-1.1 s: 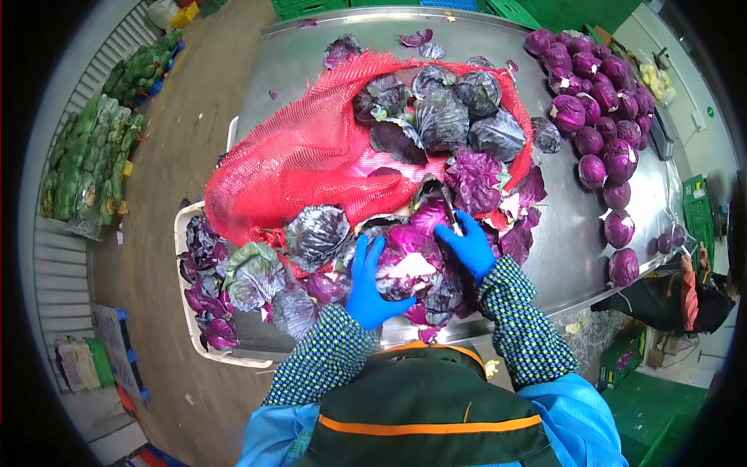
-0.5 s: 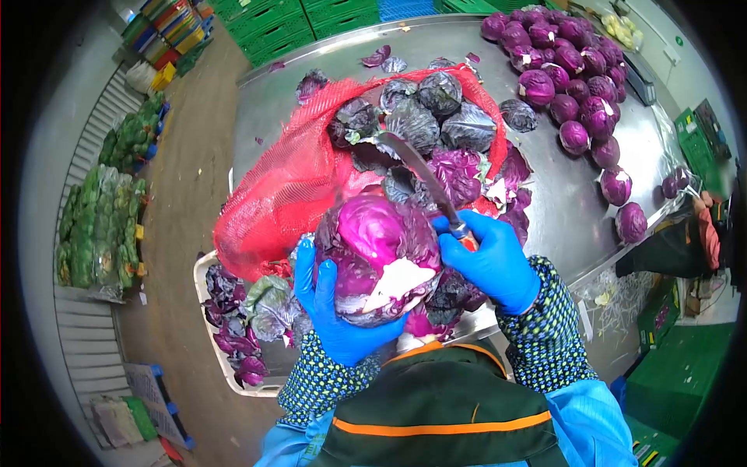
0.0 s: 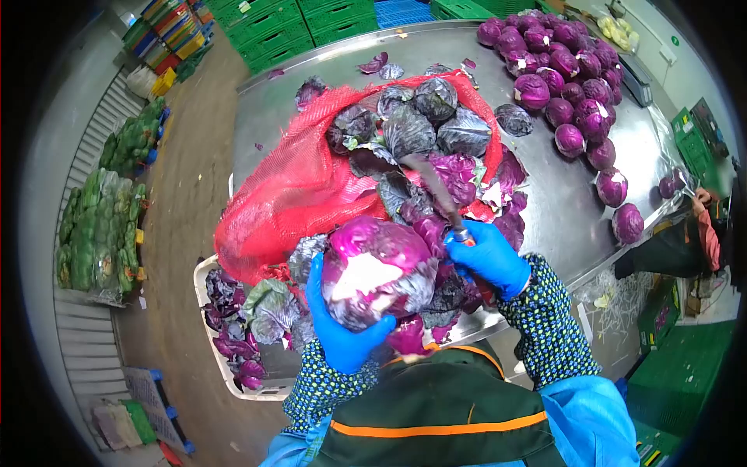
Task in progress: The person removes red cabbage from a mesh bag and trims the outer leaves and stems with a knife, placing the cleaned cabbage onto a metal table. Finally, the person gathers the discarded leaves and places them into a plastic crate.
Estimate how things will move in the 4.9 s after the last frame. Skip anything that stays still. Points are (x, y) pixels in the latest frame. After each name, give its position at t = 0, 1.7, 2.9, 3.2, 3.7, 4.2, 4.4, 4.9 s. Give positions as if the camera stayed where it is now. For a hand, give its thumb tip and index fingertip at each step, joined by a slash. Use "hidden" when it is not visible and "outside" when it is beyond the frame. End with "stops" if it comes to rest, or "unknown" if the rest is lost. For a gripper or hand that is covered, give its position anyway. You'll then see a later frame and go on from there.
red cabbage head: (378, 272) (409, 276) (448, 268) (442, 256) (439, 263) (386, 263) (389, 271) (358, 288)
curved knife with red handle: (446, 207) (509, 269) (479, 257) (453, 248) (460, 215) (453, 226) (470, 244) (465, 254)
left hand: (392, 319)/(318, 259) (365, 279)/(382, 231) (467, 296)/(430, 250) (453, 281)/(417, 231) (448, 292)/(418, 240) (414, 313)/(374, 270) (412, 316)/(363, 270) (323, 253)/(351, 239)
right hand: (446, 248)/(447, 241) (494, 262)/(485, 242) (492, 278)/(481, 250) (483, 268)/(463, 247) (449, 227)/(460, 206) (435, 267)/(440, 229) (461, 252)/(459, 238) (458, 232)/(445, 222)

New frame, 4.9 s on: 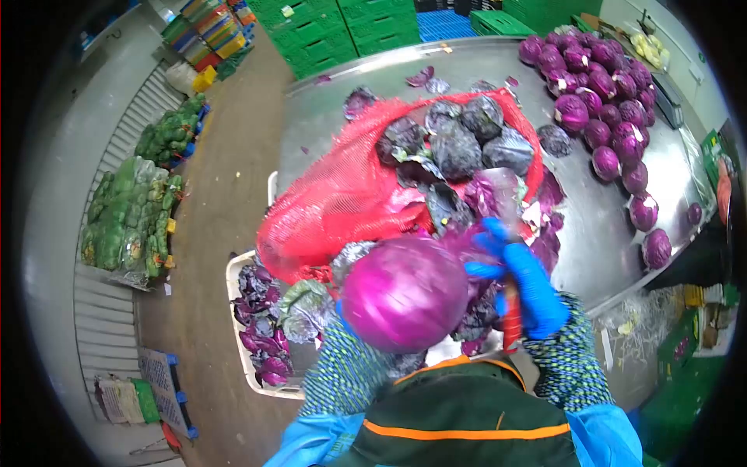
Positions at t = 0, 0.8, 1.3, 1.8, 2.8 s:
red cabbage head: (405, 294) (452, 291) (443, 297) (442, 279) (435, 298)
curved knife with red handle: (509, 269) (464, 289) (463, 245) (503, 246) (547, 229)
left hand: (375, 259)/(401, 247) (466, 319)/(423, 270) (453, 332)/(416, 277) (461, 327)/(433, 285) (418, 270)/(448, 263)
right hand: (505, 247)/(492, 237) (493, 312)/(472, 292) (461, 265)/(472, 252) (486, 283)/(490, 257) (531, 267)/(532, 251)

